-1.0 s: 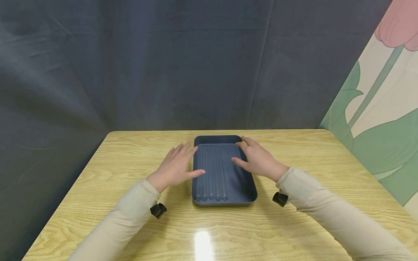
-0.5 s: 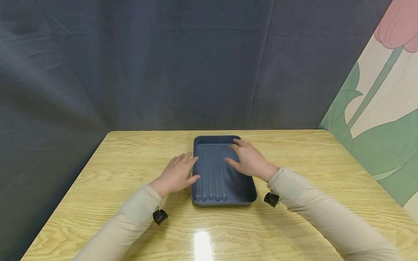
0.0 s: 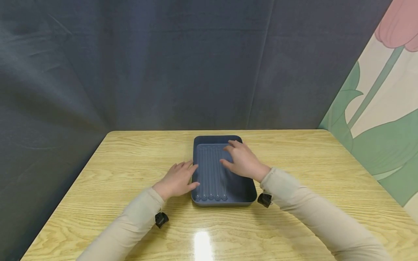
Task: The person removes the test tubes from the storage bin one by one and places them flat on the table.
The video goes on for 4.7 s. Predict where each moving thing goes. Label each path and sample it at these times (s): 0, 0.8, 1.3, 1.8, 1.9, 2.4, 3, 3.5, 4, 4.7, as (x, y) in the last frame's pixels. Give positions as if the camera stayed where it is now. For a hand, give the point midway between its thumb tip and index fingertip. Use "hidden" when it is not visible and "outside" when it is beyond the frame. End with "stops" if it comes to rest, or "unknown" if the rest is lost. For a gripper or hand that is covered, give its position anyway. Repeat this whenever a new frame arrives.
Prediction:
right hand: (226, 155) (225, 156) (224, 155) (224, 154) (224, 155) (225, 156) (226, 161) stops

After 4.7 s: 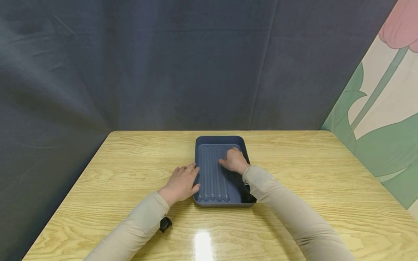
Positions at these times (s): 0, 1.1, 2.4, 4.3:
clear glass test tube: (225, 174) (224, 171) (226, 166) (233, 162)
right hand: (229, 164) (229, 160) (230, 156) (239, 150)

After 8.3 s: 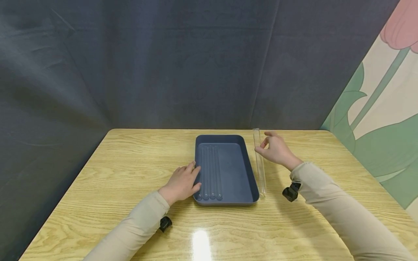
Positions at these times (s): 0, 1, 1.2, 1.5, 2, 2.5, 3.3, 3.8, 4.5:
clear glass test tube: (260, 163) (261, 164) (261, 165) (261, 166) (261, 169) (261, 173) stops
right hand: (266, 150) (267, 153) (266, 153) (266, 154) (265, 157) (263, 160) (262, 163) (262, 163) (261, 154)

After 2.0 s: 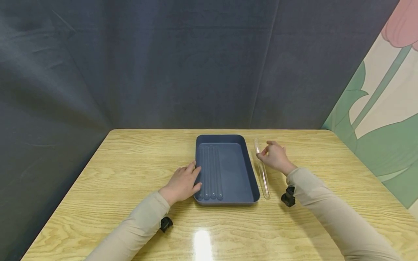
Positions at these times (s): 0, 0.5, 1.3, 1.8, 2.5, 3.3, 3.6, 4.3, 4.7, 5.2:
right hand: (266, 157) (263, 160) (263, 163) (263, 163) (262, 153) (250, 149) (244, 152) (232, 154) (229, 154) (227, 154)

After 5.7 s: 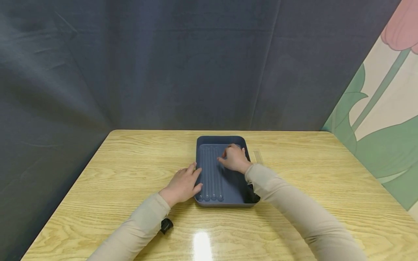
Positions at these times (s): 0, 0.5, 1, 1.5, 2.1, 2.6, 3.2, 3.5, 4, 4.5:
clear glass test tube: (219, 174) (219, 174) (219, 174) (219, 174) (221, 172) (222, 168) (222, 164) (222, 162) (223, 161) hidden

